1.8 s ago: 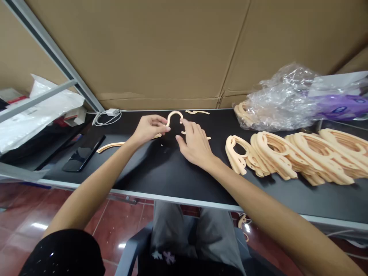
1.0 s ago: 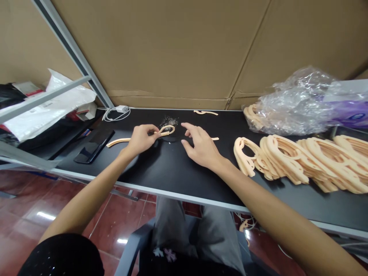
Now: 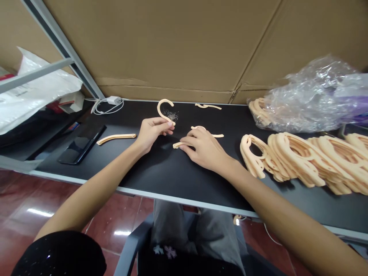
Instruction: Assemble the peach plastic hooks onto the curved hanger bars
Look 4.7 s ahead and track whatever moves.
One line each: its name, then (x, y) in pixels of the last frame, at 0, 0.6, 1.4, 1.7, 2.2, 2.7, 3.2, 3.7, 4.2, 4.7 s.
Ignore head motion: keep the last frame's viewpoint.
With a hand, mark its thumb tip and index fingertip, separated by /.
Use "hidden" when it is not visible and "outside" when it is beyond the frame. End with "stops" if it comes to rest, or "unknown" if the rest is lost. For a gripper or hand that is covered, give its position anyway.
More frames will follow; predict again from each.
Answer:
peach plastic hook: (162, 107) (176, 120) (175, 121) (178, 123) (185, 138) (179, 125) (179, 124) (181, 127) (187, 132) (183, 123)
curved peach hanger bar: (190, 144) (198, 152) (193, 142) (193, 142) (197, 145) (205, 155) (207, 157) stops
left hand: (176, 124)/(174, 125) (183, 138)/(181, 137) (183, 137)/(182, 136) (183, 138)/(183, 140) (188, 145)/(191, 147) (183, 138)/(183, 139) (184, 139)/(182, 144) (185, 143)/(179, 151) (185, 146)/(187, 151) (183, 141)/(185, 144)
right hand: (181, 145)/(180, 145) (195, 140)/(188, 145) (194, 142)/(193, 144) (193, 140)/(192, 145) (193, 144)/(190, 148) (192, 142)/(188, 151) (192, 144)/(197, 155) (194, 147)/(200, 157) (194, 145)/(203, 155) (193, 146)/(204, 155)

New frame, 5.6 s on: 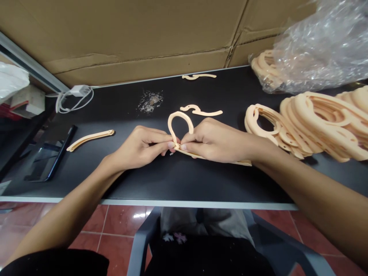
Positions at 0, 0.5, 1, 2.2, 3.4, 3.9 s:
peach plastic hook: (176, 117) (173, 119) (106, 55) (57, 47) (169, 105) (164, 95)
curved peach hanger bar: (208, 159) (209, 156) (169, 116) (129, 91) (129, 118) (141, 126)
curved peach hanger bar: (90, 137) (90, 137) (90, 137) (149, 137) (183, 132) (185, 131)
left hand: (177, 145)/(176, 155) (176, 147)/(176, 154) (140, 99)/(142, 104) (101, 85)/(103, 85) (154, 123)/(154, 123) (164, 127)/(161, 122)
right hand: (186, 148)/(202, 156) (187, 146)/(198, 157) (176, 128)/(182, 134) (159, 148)/(164, 143) (179, 130)/(176, 134) (180, 126)/(171, 133)

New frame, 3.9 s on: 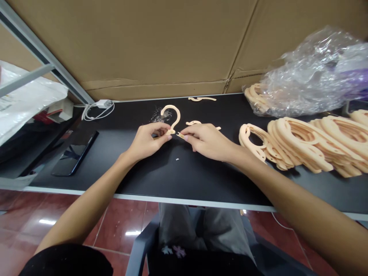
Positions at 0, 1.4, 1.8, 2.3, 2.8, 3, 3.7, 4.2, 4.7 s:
peach plastic hook: (175, 112) (182, 119) (183, 120) (187, 123) (190, 126) (198, 127) (188, 123) (193, 129) (188, 128)
curved peach hanger bar: (155, 134) hidden hidden hidden hidden hidden hidden hidden (151, 145)
curved peach hanger bar: (190, 141) (207, 151) (207, 152) (208, 155) (209, 159) stops
left hand: (174, 136)/(171, 132) (180, 140)/(178, 142) (180, 141)/(180, 142) (182, 145)/(182, 146) (184, 152)/(185, 150) (188, 154)/(186, 153) (182, 147)/(180, 147) (185, 154)/(182, 154) (183, 155)/(181, 156)
right hand: (186, 136)/(179, 141) (188, 144)/(194, 153) (188, 144)/(194, 153) (189, 147)/(196, 156) (188, 154)/(196, 163) (183, 158)/(181, 164) (185, 153)/(194, 161) (183, 156)/(190, 166) (183, 157)/(191, 164)

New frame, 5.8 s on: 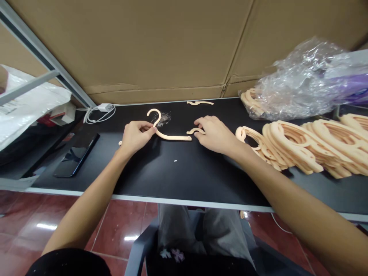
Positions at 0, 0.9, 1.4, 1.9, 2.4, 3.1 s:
peach plastic hook: (158, 113) (142, 124) (151, 120) (154, 119) (154, 121) (151, 122)
small notched peach hanger end piece: (199, 131) (197, 126) (196, 141) (196, 143) (197, 145) (195, 146)
left hand: (156, 129)/(155, 130) (178, 136)/(177, 137) (183, 141)/(181, 142) (182, 143)/(181, 145) (184, 145)/(183, 147) (185, 147)/(182, 148)
right hand: (197, 131)/(193, 126) (192, 123)/(191, 130) (189, 138)/(197, 146) (192, 142)/(196, 149) (193, 144)/(196, 151) (192, 144)/(195, 152)

